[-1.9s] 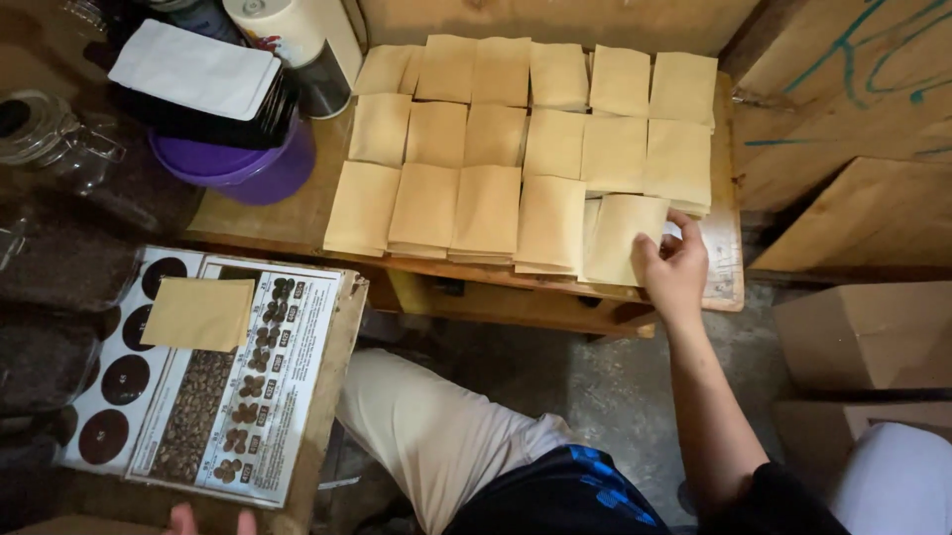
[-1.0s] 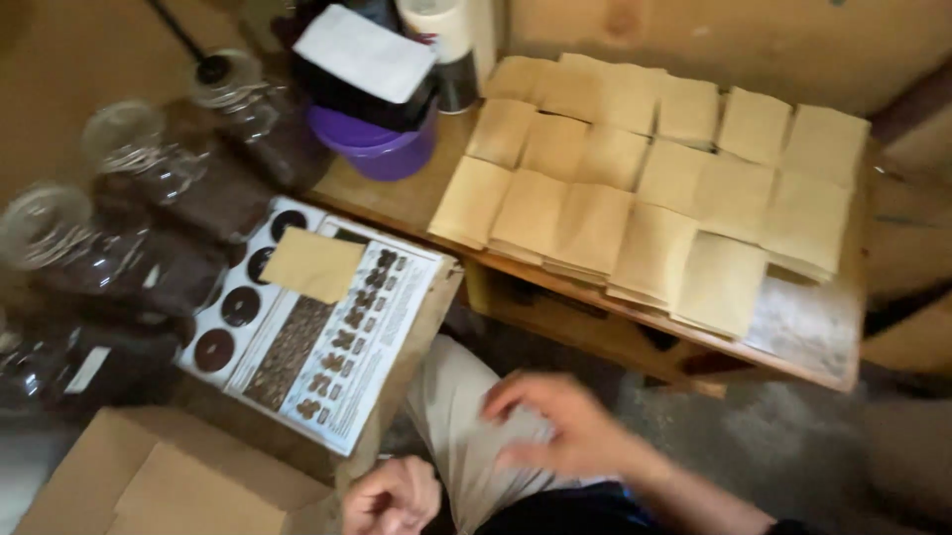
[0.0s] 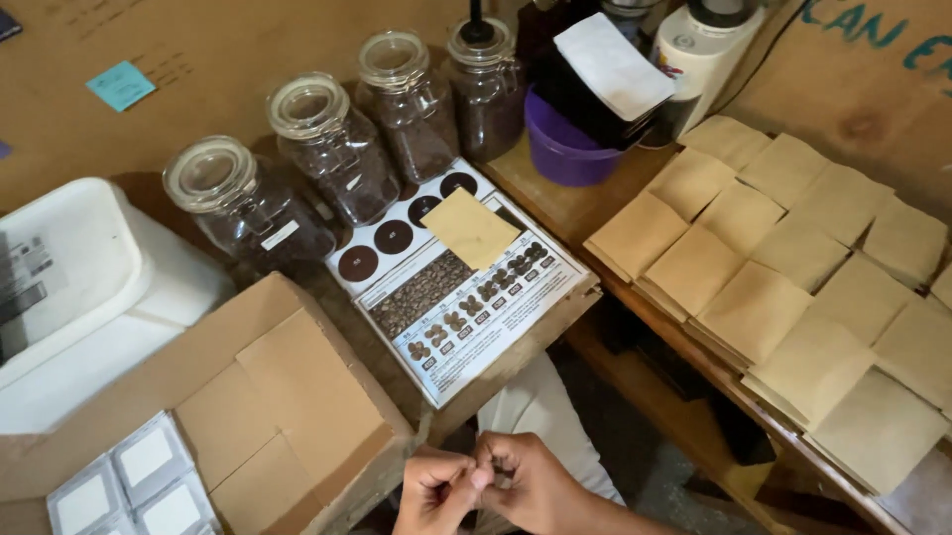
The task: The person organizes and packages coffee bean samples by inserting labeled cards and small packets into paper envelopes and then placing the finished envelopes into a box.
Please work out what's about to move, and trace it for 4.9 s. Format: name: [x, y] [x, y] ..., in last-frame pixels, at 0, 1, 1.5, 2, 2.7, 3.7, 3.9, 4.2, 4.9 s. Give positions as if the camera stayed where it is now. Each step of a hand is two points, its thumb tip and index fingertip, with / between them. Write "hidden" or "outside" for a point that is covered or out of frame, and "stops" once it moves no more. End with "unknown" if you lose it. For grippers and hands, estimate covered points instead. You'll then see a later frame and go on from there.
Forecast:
kraft paper envelope: [470, 227] [470, 227] [470, 227] [470, 227] [463, 231] [475, 219] [483, 203] [458, 231] [329, 367]
shallow cardboard box: [208, 431] [208, 431] [208, 431] [208, 431] [208, 431] [219, 480] [259, 456] [314, 412] [292, 429]
small white packet: hidden outside outside outside outside outside outside [264, 529] outside
left hand: [483, 469]/[463, 504] outside outside outside unknown
right hand: [457, 484]/[486, 476] outside/[475, 534] outside outside [439, 283]/[459, 250] [493, 244]/[485, 232] [499, 239]/[494, 228] [460, 284]/[457, 273] [330, 424]/[318, 411]

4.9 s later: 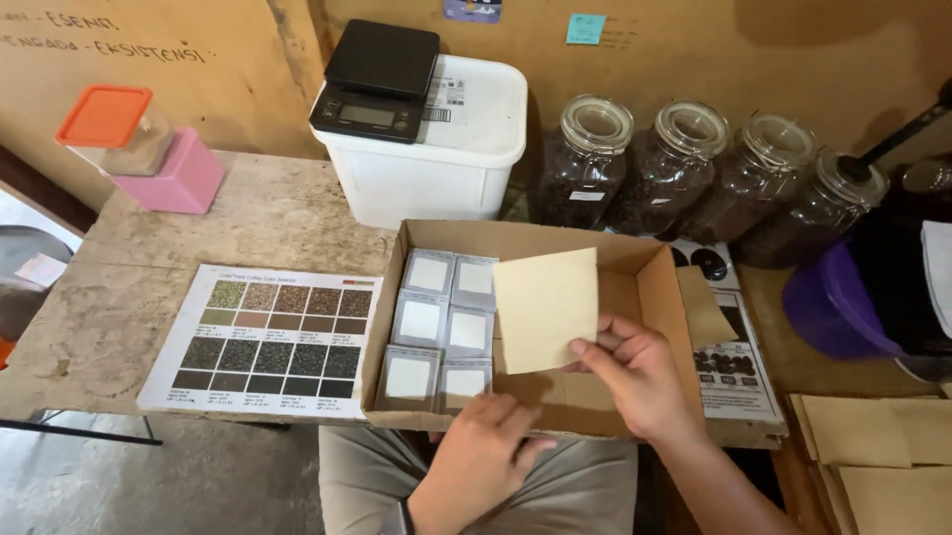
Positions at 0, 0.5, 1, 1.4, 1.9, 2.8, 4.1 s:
kraft paper envelope: [546, 309] [494, 347] [497, 356] [478, 355] [485, 365] [499, 354] [478, 383]
left hand: [549, 435]/[531, 421] [450, 368]/[445, 358] [479, 377]/[459, 376] [503, 391]/[491, 405] [508, 392]/[507, 402] [529, 408]/[528, 416] [446, 378]/[435, 337]
right hand: [577, 351]/[571, 335] [548, 367]/[543, 346] [540, 374]/[536, 350] [508, 413]/[499, 388] [517, 410]/[506, 395] [542, 408]/[538, 400] [494, 437]/[494, 406]

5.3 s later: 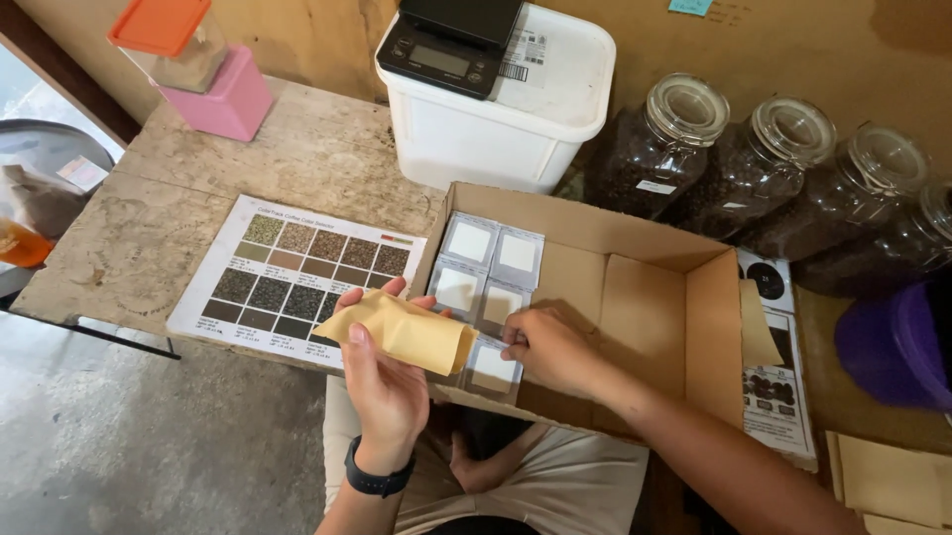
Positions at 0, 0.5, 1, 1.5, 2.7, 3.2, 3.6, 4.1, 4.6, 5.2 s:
kraft paper envelope: [402, 331] [402, 329] [400, 311] [410, 315] [422, 312] [436, 316] [448, 321] [486, 308] [553, 428] outside
small white packet: [495, 369] [502, 360] [522, 329] [516, 326] [537, 328] hidden hidden hidden hidden hidden
left hand: [354, 328]/[362, 293] [359, 326]/[365, 295] [361, 325]/[360, 303] [392, 329]/[371, 311] [389, 316]/[398, 303] [396, 314]/[401, 305] [414, 326]/[423, 307] [495, 355]/[495, 336] [535, 451]/[532, 439] [707, 531]/outside
right hand: [502, 353]/[505, 354] [511, 373]/[506, 346] [532, 328]/[523, 326] [535, 336]/[508, 328] [534, 348]/[534, 354] [514, 378]/[514, 364] [530, 361]/[522, 357] [594, 364]/[628, 316] outside/[741, 501] outside

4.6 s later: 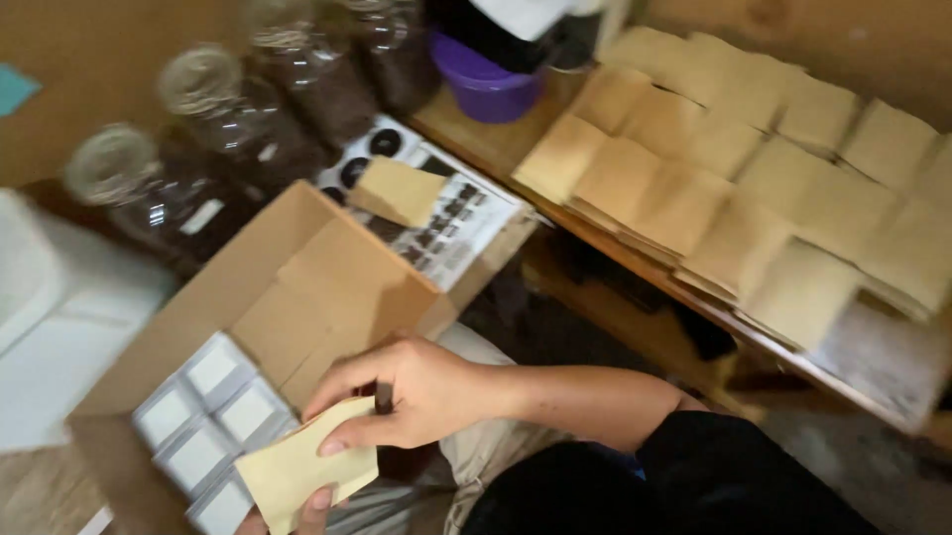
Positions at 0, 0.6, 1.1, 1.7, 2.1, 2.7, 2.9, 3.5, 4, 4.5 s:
kraft paper envelope: [309, 465] [682, 287] [811, 289] [809, 286] [792, 287] [792, 287] [792, 287] hidden hidden hidden
kraft paper envelope: [397, 192] [397, 192] [397, 192] [397, 192] [397, 192] [397, 192] [394, 185] [398, 168] [389, 173] [291, 288]
left hand: [323, 490]/[319, 483] [458, 370]/[467, 369] [457, 390]/[462, 401] [440, 415]/[440, 431] [443, 419]/[439, 447] [373, 500]/[386, 526] outside outside outside [176, 504]/[138, 484]
right hand: [327, 449]/[312, 416] [728, 292]/[727, 286] [845, 286]/[888, 275] [875, 284]/[895, 278] [868, 279]/[895, 267] [499, 263]/[499, 240] [408, 210]/[401, 189] [415, 196]/[423, 205] [407, 171]/[394, 167] [295, 274]/[277, 263]

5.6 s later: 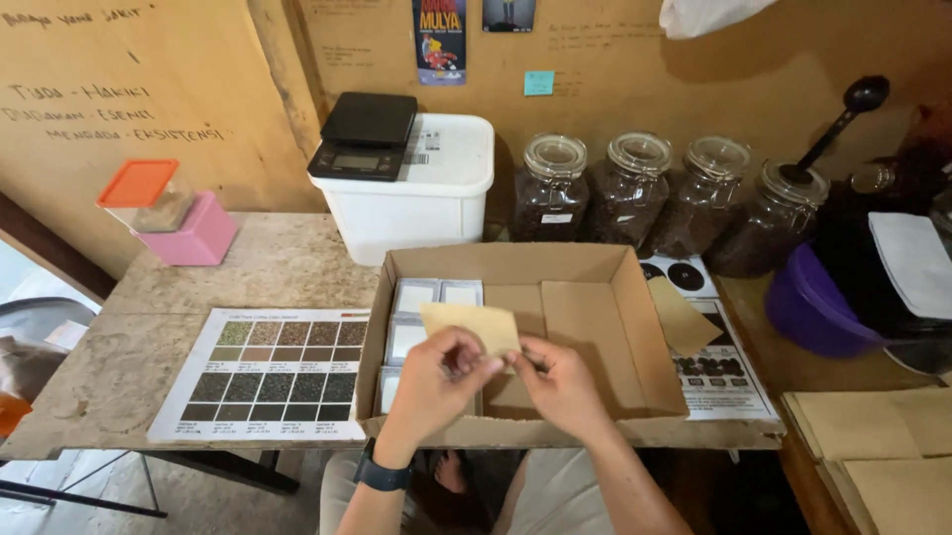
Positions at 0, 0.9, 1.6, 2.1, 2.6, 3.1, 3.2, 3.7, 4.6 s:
kraft paper envelope: [472, 328] [459, 337] [455, 340] [451, 341] [459, 337] [427, 340] [423, 336] [435, 347] [439, 358]
left hand: [497, 361]/[474, 361] [492, 358]/[484, 375] [488, 365]/[484, 382] [480, 364]/[475, 375] [474, 346]/[476, 360] [402, 320]/[408, 298] [401, 321]/[402, 298] [412, 330]/[415, 299] [376, 327]/[423, 297]
right hand: [510, 356]/[495, 340] [500, 369]/[483, 360] [502, 372]/[489, 363] [508, 362]/[487, 361] [503, 366]/[485, 350] [483, 371]/[479, 362] [483, 368]/[481, 358] [461, 383]/[465, 375] [454, 402]/[460, 396]

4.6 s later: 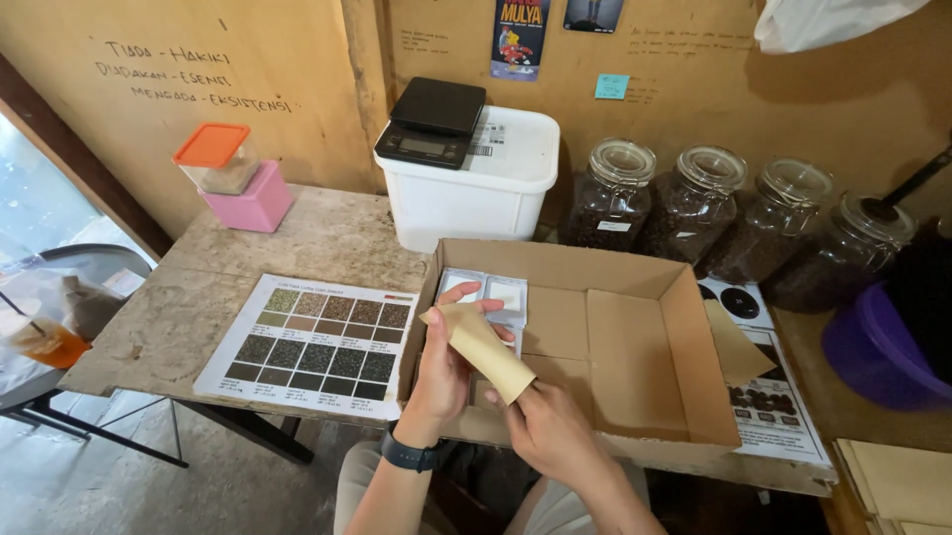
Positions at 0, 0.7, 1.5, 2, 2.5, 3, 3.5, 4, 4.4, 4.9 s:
kraft paper envelope: [482, 351] [464, 318] [451, 315] [452, 317] [446, 309] [443, 310] [439, 313] [442, 315] [446, 314] [459, 320]
small white packet: [496, 390] [496, 390] [496, 390] [497, 384] [534, 317] [514, 309] [497, 312] [509, 313] [503, 318] hidden
left hand: [435, 310]/[478, 286] [417, 296]/[430, 293] [395, 296]/[422, 291] [395, 297]/[422, 292] [390, 300]/[411, 295] [401, 303]/[401, 296] [393, 305]/[399, 295] [399, 306]/[398, 297] [400, 302]/[405, 295] [416, 297]/[435, 289]
right hand: [495, 397]/[500, 391] [523, 313]/[521, 324] [483, 378]/[498, 359] [495, 363]/[499, 365] [526, 312]/[520, 300] [509, 311]/[511, 302] [505, 313]/[494, 311] [509, 316]/[507, 308] [501, 319]/[497, 316] [485, 347]/[485, 329]

